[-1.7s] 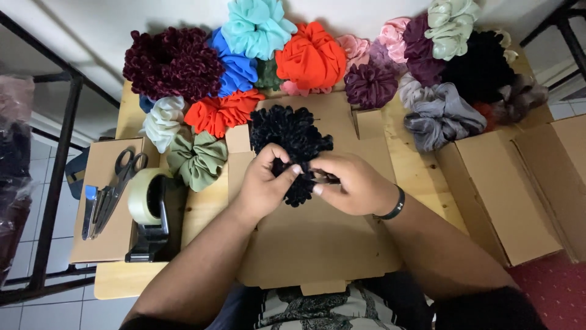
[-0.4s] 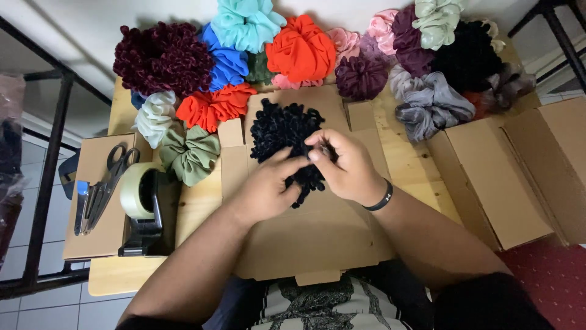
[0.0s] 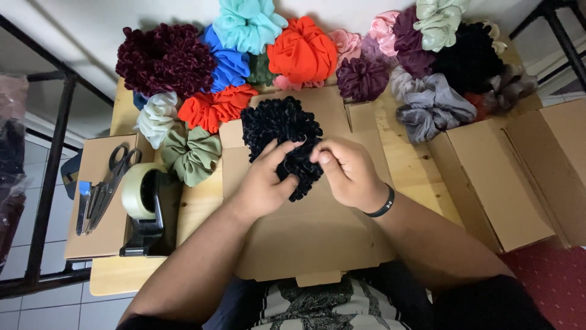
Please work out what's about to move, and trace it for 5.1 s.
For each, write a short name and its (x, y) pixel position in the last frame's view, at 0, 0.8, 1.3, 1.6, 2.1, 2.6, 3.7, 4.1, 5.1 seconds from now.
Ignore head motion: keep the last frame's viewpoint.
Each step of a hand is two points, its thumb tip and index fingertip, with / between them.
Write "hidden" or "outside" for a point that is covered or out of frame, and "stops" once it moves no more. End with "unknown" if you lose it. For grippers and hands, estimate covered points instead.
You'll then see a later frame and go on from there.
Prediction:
small metal thread snips: (332, 147) (341, 133) (343, 133) (344, 133) (346, 135) (348, 138) (338, 140) (341, 134) (330, 156)
left hand: (294, 176)/(300, 139) (293, 175)/(305, 135) (301, 178)/(302, 128) (307, 178)/(319, 163) (294, 174)/(303, 131) (303, 184)/(316, 151) (299, 177)/(304, 136) (311, 185)/(325, 162) (302, 176)/(296, 136)
right hand: (322, 147)/(312, 155) (346, 132)/(324, 119) (309, 161)/(303, 154) (326, 132)/(323, 127) (319, 145)/(310, 161) (333, 133)/(324, 129) (321, 147)/(317, 139) (324, 146)/(317, 136) (316, 153)/(313, 145)

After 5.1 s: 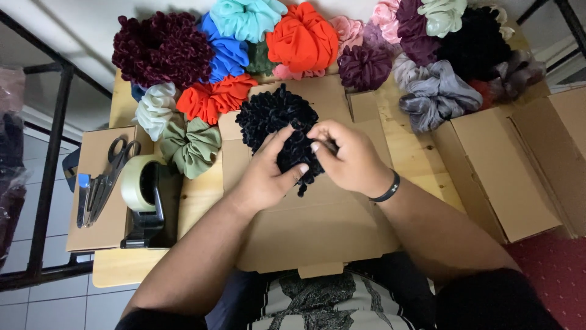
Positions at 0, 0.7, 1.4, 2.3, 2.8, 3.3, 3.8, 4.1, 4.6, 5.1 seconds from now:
small metal thread snips: (331, 146) (333, 144) hidden (318, 158) (321, 152) (325, 154) (332, 149) (328, 150) stops
left hand: (302, 166)/(295, 125) (297, 160)/(297, 117) (298, 160)/(286, 105) (298, 160)/(296, 117) (303, 162)/(296, 119) (299, 163)/(299, 122) stops
right hand: (316, 143)/(313, 134) (323, 146)/(317, 123) (303, 161)/(304, 175) (303, 156)/(305, 145) (310, 151)/(307, 145) (309, 150)/(308, 143) (319, 144)/(317, 139) (313, 144)/(310, 140) (312, 146)/(310, 138) (312, 148)/(306, 141)

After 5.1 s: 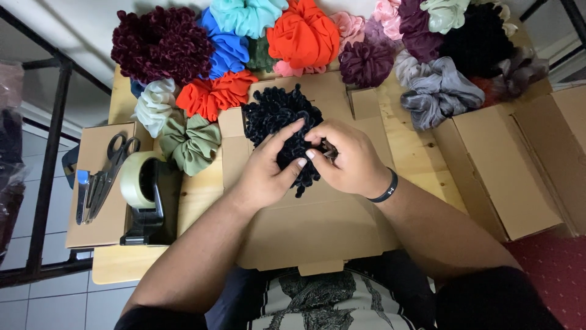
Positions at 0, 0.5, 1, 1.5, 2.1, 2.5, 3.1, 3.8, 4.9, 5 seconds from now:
black fuzzy scrunchie: (282, 128) (284, 128) (282, 128) (287, 133) (292, 140) (291, 136) (287, 135) (288, 135) (300, 157) (299, 155)
small metal thread snips: (328, 150) (328, 153) (328, 152) (342, 137) (343, 139) (333, 145) (328, 148) (329, 150) (334, 144) (334, 143)
left hand: (302, 159)/(301, 122) (304, 162)/(301, 121) (301, 159)/(295, 118) (304, 163)/(301, 120) (287, 146)/(275, 106) (292, 150)/(269, 106) (295, 150)/(278, 139) (294, 150)/(279, 124) (276, 164)/(284, 142) (277, 162)/(288, 142)
right hand: (312, 146)/(307, 139) (303, 153)/(304, 137) (312, 145)/(306, 141) (327, 128)/(322, 128) (319, 137)/(323, 121) (314, 139)/(315, 131) (309, 147)/(313, 138) (315, 142)/(309, 139) (316, 145)/(310, 108) (324, 143)/(307, 111)

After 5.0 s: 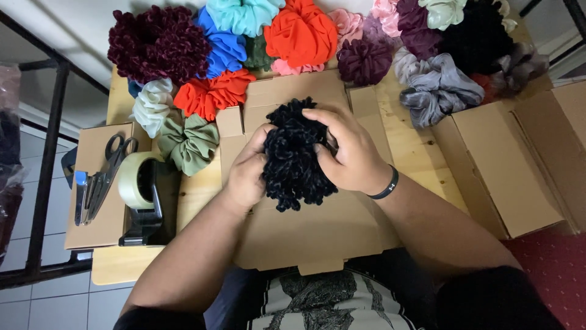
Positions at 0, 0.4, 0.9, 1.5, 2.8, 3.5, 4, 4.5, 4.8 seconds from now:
black fuzzy scrunchie: (297, 154) (310, 155) (293, 146) (289, 134) (277, 121) (281, 127) (290, 135) (284, 130) (284, 127)
small metal thread snips: (331, 142) (335, 139) (339, 135) (324, 157) (327, 138) (319, 148) (338, 129) (338, 137) (318, 148)
left hand: (275, 162)/(286, 141) (280, 153)/(287, 133) (291, 151)/(274, 124) (270, 148)/(273, 113) (285, 146)/(272, 126) (288, 150)/(276, 125) (299, 167)/(293, 152) (296, 163)/(295, 125) (292, 156)/(286, 136)
right hand: (322, 142)/(304, 110) (336, 125)/(327, 119) (319, 130)/(320, 98) (311, 148)/(301, 146) (319, 139)/(308, 117) (302, 162)/(301, 132) (324, 126)/(321, 119) (320, 136)/(318, 117) (308, 144)/(303, 135)

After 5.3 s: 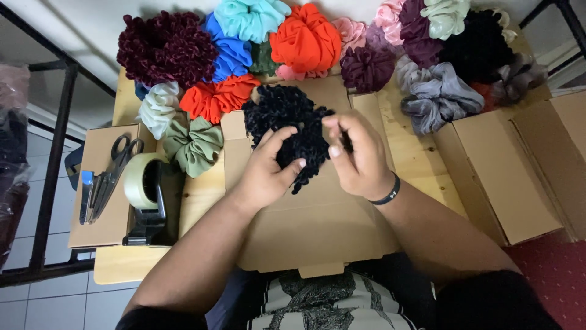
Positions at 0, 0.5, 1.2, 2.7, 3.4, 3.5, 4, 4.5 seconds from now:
small metal thread snips: (345, 140) (325, 150) (340, 145) hidden (341, 136) (352, 120) (349, 129) (322, 146)
left hand: (302, 160)/(296, 130) (297, 156)/(291, 132) (311, 171)/(307, 137) (303, 160)/(305, 131) (283, 158)/(295, 127) (294, 165)/(314, 150) (293, 160)/(297, 131) (290, 153)/(291, 118)
right hand: (335, 138)/(327, 118) (314, 148)/(313, 140) (331, 146)/(317, 126) (332, 151)/(311, 139) (325, 134)/(320, 126) (338, 126)/(330, 121) (349, 133)/(330, 110) (305, 161)/(308, 131)

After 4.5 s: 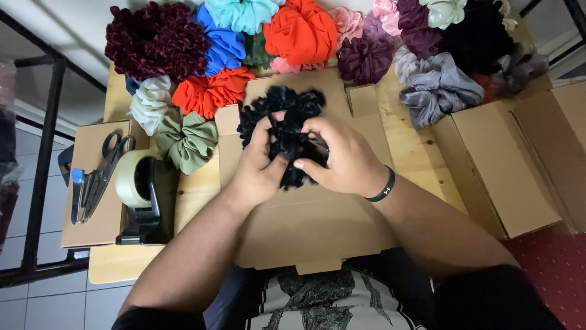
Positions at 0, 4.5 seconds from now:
black fuzzy scrunchie: (284, 131) (253, 168)
left hand: (284, 149)/(285, 113) (267, 191)/(259, 162)
right hand: (300, 157)/(302, 126) outside

